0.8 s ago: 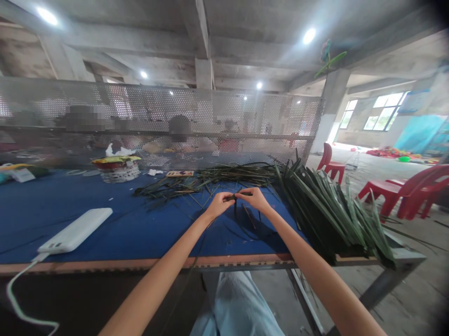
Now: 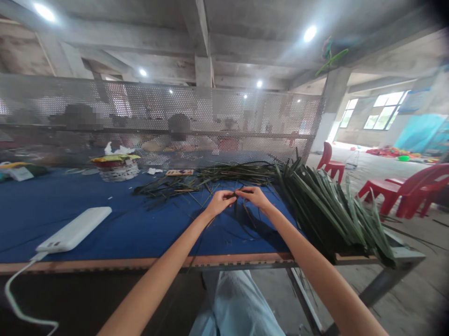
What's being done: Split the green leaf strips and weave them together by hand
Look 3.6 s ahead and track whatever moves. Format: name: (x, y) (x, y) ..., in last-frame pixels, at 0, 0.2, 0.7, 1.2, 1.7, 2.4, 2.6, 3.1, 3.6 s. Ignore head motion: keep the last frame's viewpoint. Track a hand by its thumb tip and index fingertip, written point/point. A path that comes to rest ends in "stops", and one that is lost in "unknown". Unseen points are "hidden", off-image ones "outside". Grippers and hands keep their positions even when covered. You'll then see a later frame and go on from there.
partly woven green leaf strip: (235, 196) (236, 196) (236, 197) (236, 197) (228, 195) (230, 195) (226, 191) (220, 185) (232, 189)
left hand: (239, 199)/(238, 199) (240, 201)/(240, 196) (240, 198)/(239, 200) (239, 197)/(238, 200) (227, 194)/(227, 199) (232, 191)/(232, 195) (228, 186)/(228, 189) (220, 182)/(223, 186) (232, 191)/(232, 192)
right hand: (236, 192)/(235, 194) (238, 191)/(236, 193) (237, 194)/(236, 196) (236, 193)/(237, 197) (248, 186)/(245, 189) (241, 189)/(238, 190) (247, 184)/(245, 184) (244, 181)/(244, 184) (235, 187)/(235, 191)

